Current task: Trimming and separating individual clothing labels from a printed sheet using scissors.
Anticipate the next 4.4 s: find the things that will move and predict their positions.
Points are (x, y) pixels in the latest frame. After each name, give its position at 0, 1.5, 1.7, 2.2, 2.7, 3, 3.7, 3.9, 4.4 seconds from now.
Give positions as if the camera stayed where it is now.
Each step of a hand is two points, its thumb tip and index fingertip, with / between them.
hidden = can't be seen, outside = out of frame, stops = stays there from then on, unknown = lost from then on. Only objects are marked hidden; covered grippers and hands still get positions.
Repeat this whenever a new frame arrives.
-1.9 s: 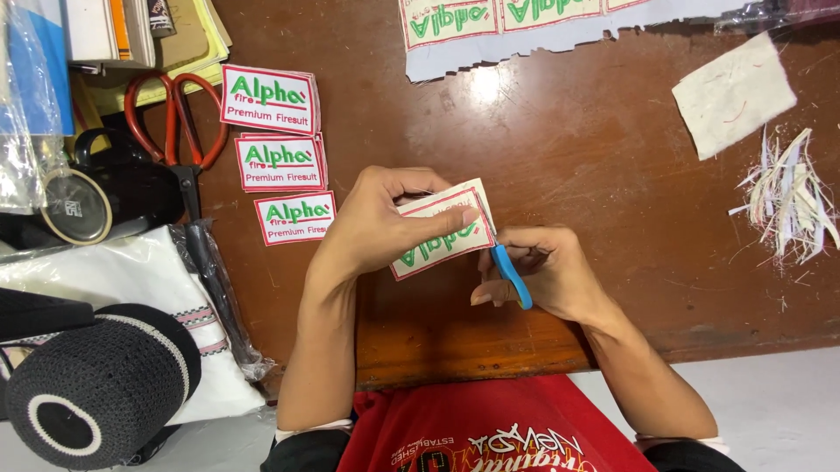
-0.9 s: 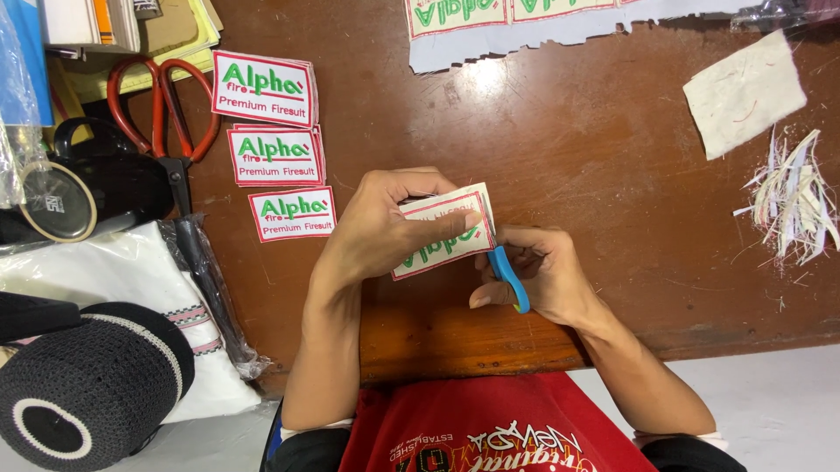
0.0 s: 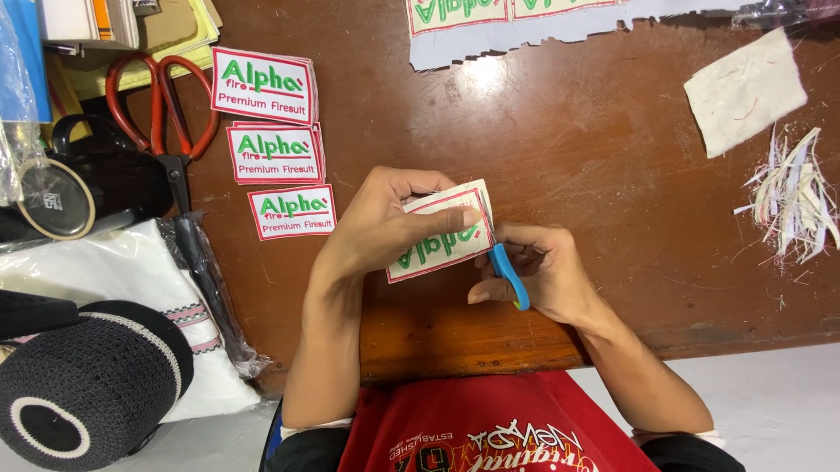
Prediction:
right hand: (470, 294)/(475, 259) (463, 291)/(478, 271) (459, 293)/(474, 267) (461, 289)/(477, 269) (459, 293)/(473, 270) (460, 290)/(475, 266) (455, 294)/(473, 270) (453, 290)/(475, 268) (459, 283)/(478, 266)

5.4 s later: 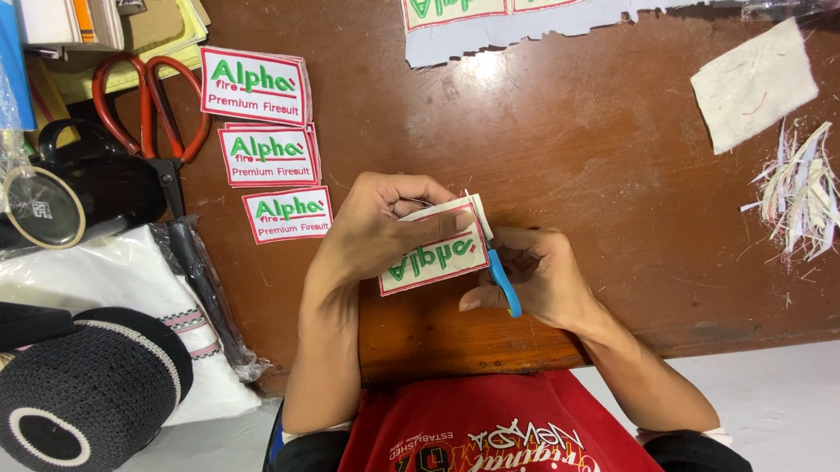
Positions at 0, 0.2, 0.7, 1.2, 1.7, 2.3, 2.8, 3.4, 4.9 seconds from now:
embroidered Alpha clothing label: (433, 245) (434, 245) (431, 246) (432, 246) (435, 246) (436, 250) (434, 250) (436, 248) (444, 229)
small blue-handled scissors: (492, 257) (492, 257) (489, 256) (491, 255) (492, 253) (493, 255) (493, 254) (493, 252) (585, 184)
left hand: (472, 227)/(471, 215) (472, 227)/(471, 216) (471, 227)/(470, 218) (475, 228)/(473, 216) (474, 232)/(474, 218) (475, 236)/(475, 223) (476, 237)/(474, 224) (477, 238)/(477, 224) (472, 213)/(464, 185)
right hand: (451, 300)/(479, 280) (452, 294)/(479, 276) (444, 291)/(485, 282) (442, 285)/(492, 282) (447, 288)/(493, 280) (451, 294)/(490, 279) (448, 290)/(486, 277) (451, 288)/(496, 283) (532, 209)/(576, 191)

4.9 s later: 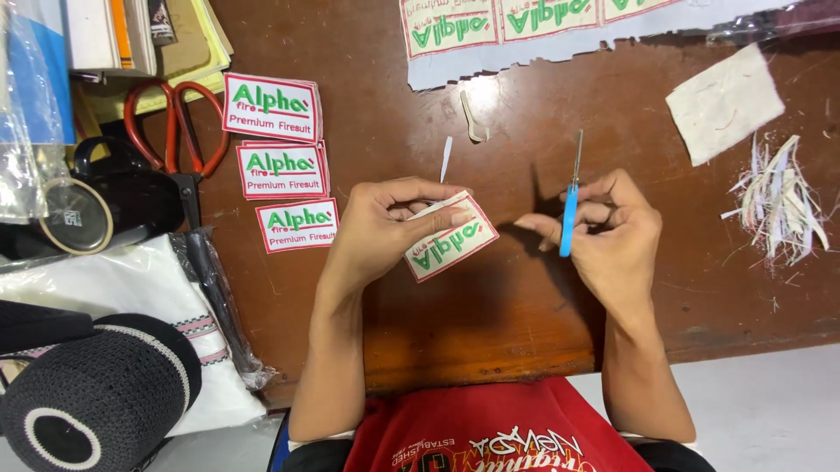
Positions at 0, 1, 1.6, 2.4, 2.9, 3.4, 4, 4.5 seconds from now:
embroidered Alpha clothing label: (444, 236) (483, 207) (441, 189) (425, 178) (419, 173) (421, 174) (426, 158) (436, 176)
small blue-handled scissors: (572, 194) (586, 173) (557, 176) (557, 174) (571, 140) (548, 162) (532, 170) (522, 190)
left hand: (470, 221)/(462, 195) (514, 261)/(514, 248) (470, 201)/(440, 170) (452, 186)/(423, 163) (435, 177)/(415, 165) (435, 177)/(420, 167) (417, 172)/(405, 153) (409, 176)/(422, 170)
right hand: (525, 217)/(565, 201) (531, 204)/(567, 179) (514, 208)/(555, 187) (523, 212)/(563, 204) (534, 171)/(571, 177) (563, 195)/(567, 193) (510, 203)/(517, 158) (506, 247)/(507, 188)

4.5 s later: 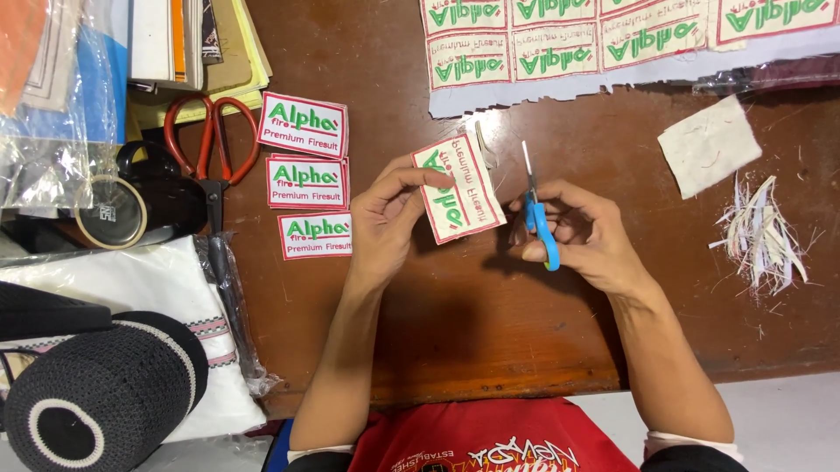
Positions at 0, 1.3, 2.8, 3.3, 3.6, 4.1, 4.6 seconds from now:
embroidered Alpha clothing label: (458, 187) (420, 168) (431, 169) stops
small blue-handled scissors: (535, 206) (491, 236) stops
left hand: (434, 187)/(445, 182) (456, 204)/(433, 154) (464, 208)/(444, 162) stops
right hand: (519, 258)/(521, 203) (476, 281)/(474, 242) (471, 280)/(471, 240) stops

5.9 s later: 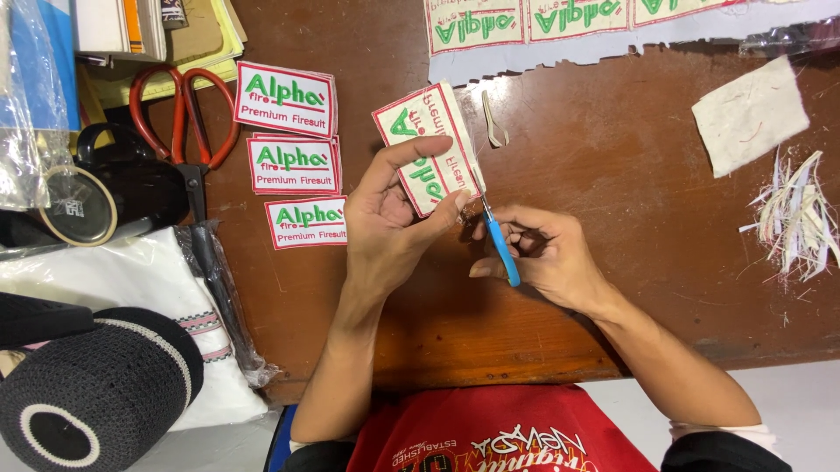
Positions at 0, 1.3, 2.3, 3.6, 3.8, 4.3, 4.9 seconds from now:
embroidered Alpha clothing label: (429, 151) (434, 155) (434, 155) (422, 168) stops
left hand: (471, 199)/(445, 146) (475, 207)/(451, 148) (474, 208)/(451, 146) (466, 202)/(458, 211) (466, 207)/(456, 212) (467, 208)/(461, 214) (469, 214)/(463, 215)

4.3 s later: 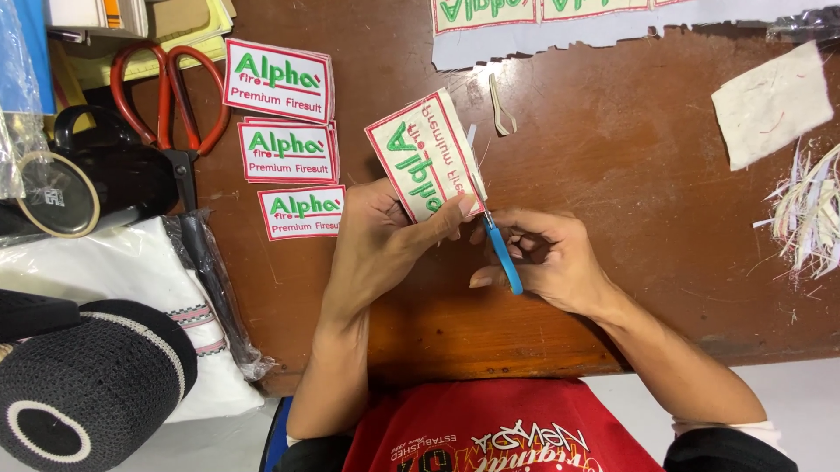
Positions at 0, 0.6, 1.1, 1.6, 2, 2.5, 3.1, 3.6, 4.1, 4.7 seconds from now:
embroidered Alpha clothing label: (427, 159) (428, 161) (425, 160) (424, 163) (426, 166) (432, 169) (428, 169) (426, 172) (430, 176) (433, 179)
left hand: (474, 203)/(467, 209) (475, 209)/(469, 210) (469, 207)/(464, 204) (462, 204)/(456, 196) (464, 205)/(457, 198) (468, 206)/(460, 200) (469, 206)/(462, 200) (461, 199)/(453, 189) (471, 204)/(461, 183) (469, 205)/(460, 187)

